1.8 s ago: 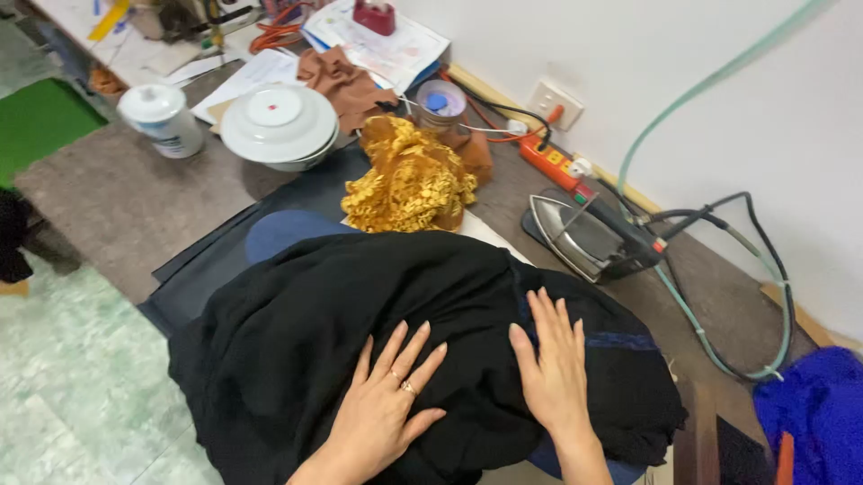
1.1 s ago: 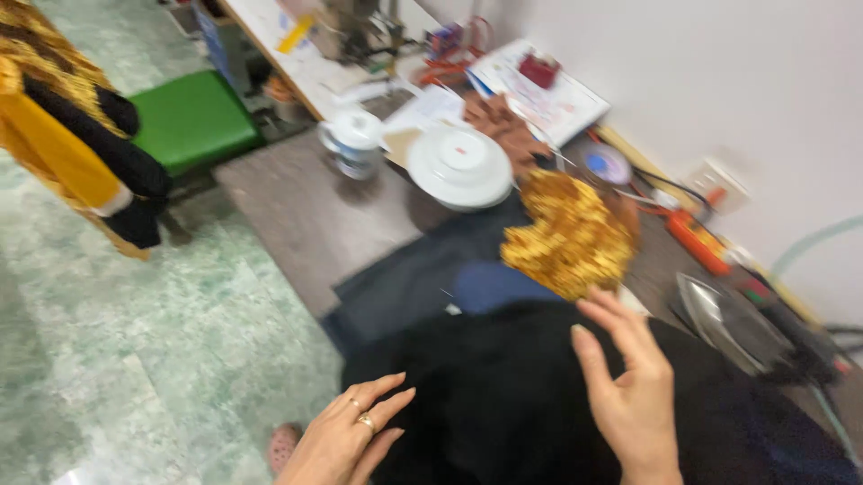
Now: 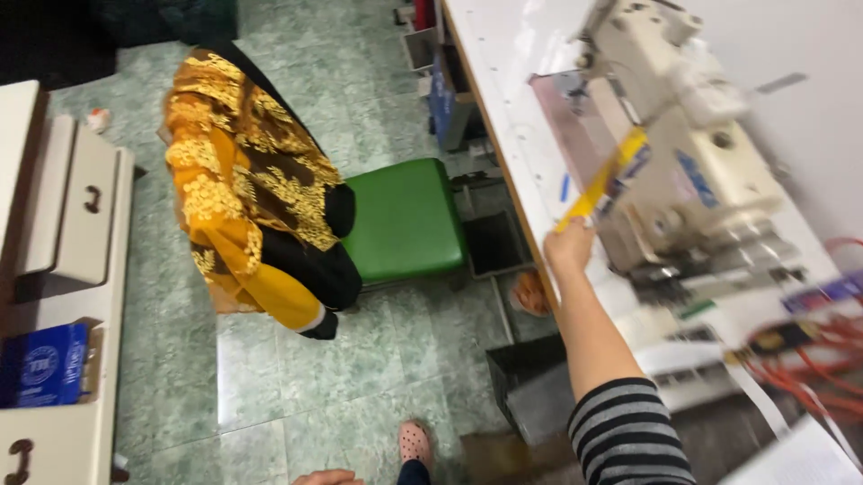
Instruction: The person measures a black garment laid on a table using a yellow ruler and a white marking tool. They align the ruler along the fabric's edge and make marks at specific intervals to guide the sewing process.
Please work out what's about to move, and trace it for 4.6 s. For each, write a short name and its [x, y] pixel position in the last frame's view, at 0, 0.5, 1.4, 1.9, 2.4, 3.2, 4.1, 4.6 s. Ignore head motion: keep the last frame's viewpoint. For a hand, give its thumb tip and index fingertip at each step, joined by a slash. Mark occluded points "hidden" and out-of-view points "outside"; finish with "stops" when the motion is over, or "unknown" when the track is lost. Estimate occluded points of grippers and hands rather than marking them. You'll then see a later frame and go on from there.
yellow ruler: [601, 181] [613, 168] outside outside outside hidden outside outside
right hand: [556, 233]/[573, 224] [550, 222]/[586, 212] outside unknown

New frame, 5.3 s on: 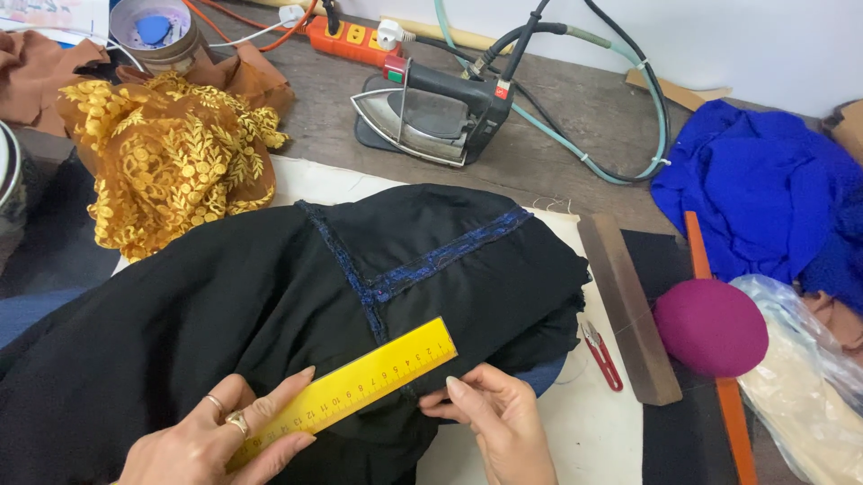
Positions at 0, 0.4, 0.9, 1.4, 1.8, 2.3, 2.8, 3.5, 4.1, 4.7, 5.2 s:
yellow ruler: [276, 424] [281, 441] [281, 433] [286, 434] [283, 433] [283, 434] [284, 433] [286, 432] [283, 437] [283, 434] [271, 434]
left hand: [300, 444]/[300, 368] [300, 448]/[296, 375] [306, 439]/[300, 372] [301, 438]/[297, 378] [300, 436]/[293, 375] [301, 435]/[297, 371] [304, 439]/[300, 371] [306, 436]/[302, 370] [299, 440]/[293, 372] [304, 439]/[299, 374] [317, 441]/[314, 369]
right hand: [446, 374]/[437, 380] [448, 372]/[435, 365] [449, 372]/[435, 370] [454, 371]/[437, 372] [467, 360]/[444, 346] [476, 356]/[446, 348] [475, 355]/[445, 344] [479, 354]/[445, 345] [478, 354]/[445, 343] [477, 358]/[445, 348] [474, 354]/[450, 369]

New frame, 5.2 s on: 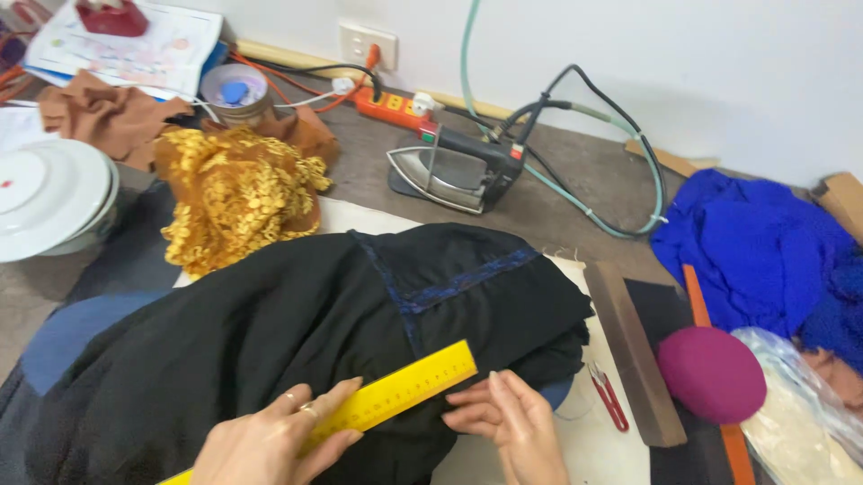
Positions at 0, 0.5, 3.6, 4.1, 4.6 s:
yellow ruler: [313, 427] [245, 458] hidden hidden [27, 384]
blue tailor's chalk: [235, 92] [235, 92] [216, 95] [175, 81] [171, 99]
left hand: [352, 438]/[352, 373] [309, 442]/[297, 376] unknown
right hand: [494, 370]/[470, 384] [484, 319]/[465, 325] [238, 100]/[244, 98] [206, 79]/[230, 93] [257, 190]/[272, 194]

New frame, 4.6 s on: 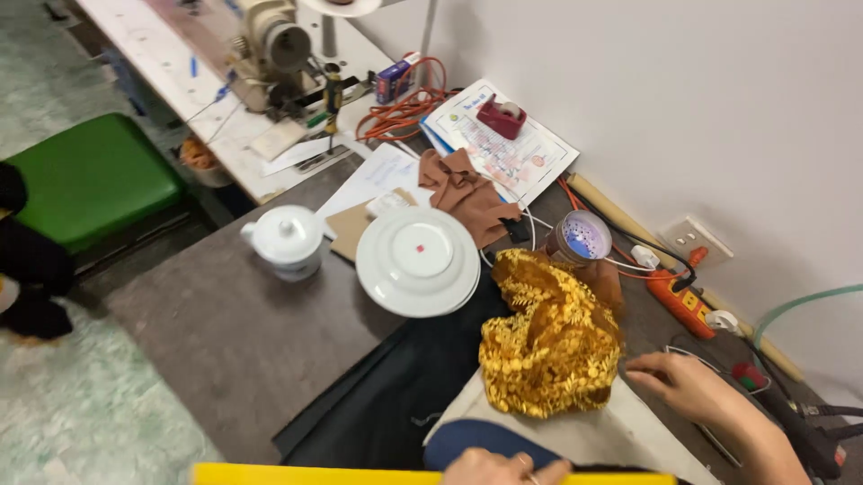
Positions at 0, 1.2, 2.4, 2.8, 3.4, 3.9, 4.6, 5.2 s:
yellow ruler: [431, 476] outside hidden hidden [4, 135] [12, 257] outside outside
white tailor's chalk: hidden hidden [211, 66] [220, 73] [107, 41] [117, 303] outside outside
left hand: outside/[568, 464] outside unknown
right hand: [628, 377]/[622, 374] [116, 214]/[131, 223] [208, 69]/[217, 68] [216, 75]/[223, 74] [108, 41]/[111, 42] [93, 309]/[137, 290] outside outside

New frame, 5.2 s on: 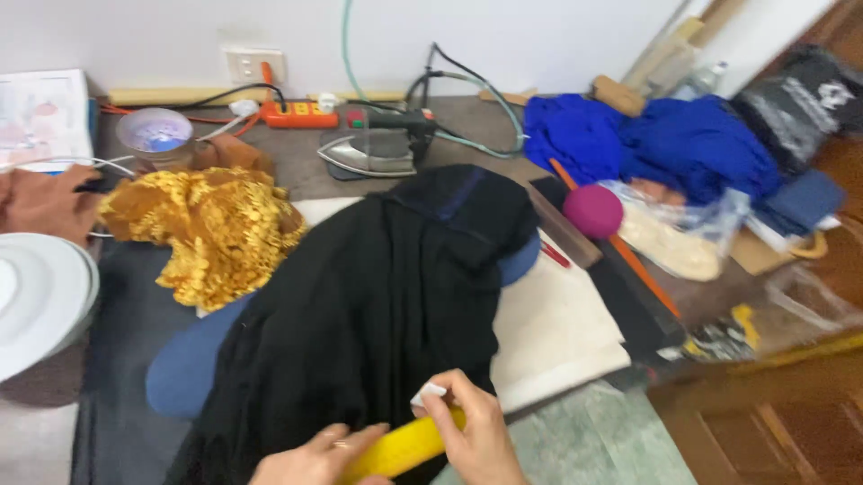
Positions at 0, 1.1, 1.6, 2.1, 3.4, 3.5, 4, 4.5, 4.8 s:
yellow ruler: [378, 458] [338, 428] [502, 296] [421, 308] [432, 304] [432, 305] [430, 321] [434, 314] [434, 314]
white tailor's chalk: [427, 395] [455, 246] [496, 251] [541, 168] [529, 212] [526, 219] [525, 219] [523, 223] [522, 226]
right hand: [427, 394]/[428, 399] [456, 246]/[455, 254] [494, 248]/[498, 259] [545, 164]/[537, 175] [532, 208]/[525, 218] [525, 216]/[515, 220] [525, 216]/[513, 220] [526, 221]/[520, 228] [522, 226]/[518, 227]

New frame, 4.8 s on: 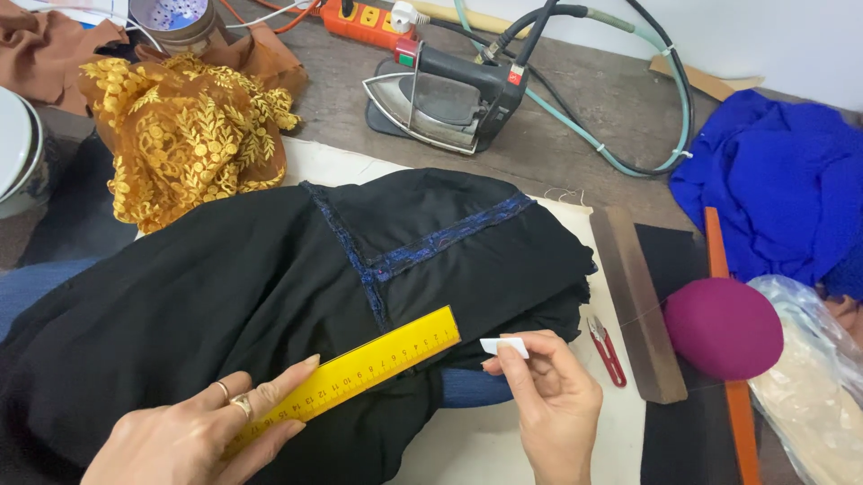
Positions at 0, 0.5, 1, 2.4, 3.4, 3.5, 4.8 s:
yellow ruler: [280, 414] [284, 411] [284, 412] [288, 419] [290, 406] [288, 403] [356, 355]
white tailor's chalk: [504, 348] [501, 345] [497, 346] [467, 344] [506, 368] [495, 376] [542, 202]
left hand: [286, 427]/[306, 352] [286, 429]/[305, 355] [286, 431]/[305, 356] [278, 438]/[300, 380] [259, 436]/[280, 375] [262, 425]/[276, 361] [370, 398]/[347, 348]
right hand: [502, 348]/[500, 343] [501, 349]/[503, 338] [502, 350]/[496, 346] [464, 343]/[462, 345] [506, 370]/[501, 366] [493, 379]/[494, 377] [541, 198]/[540, 211]

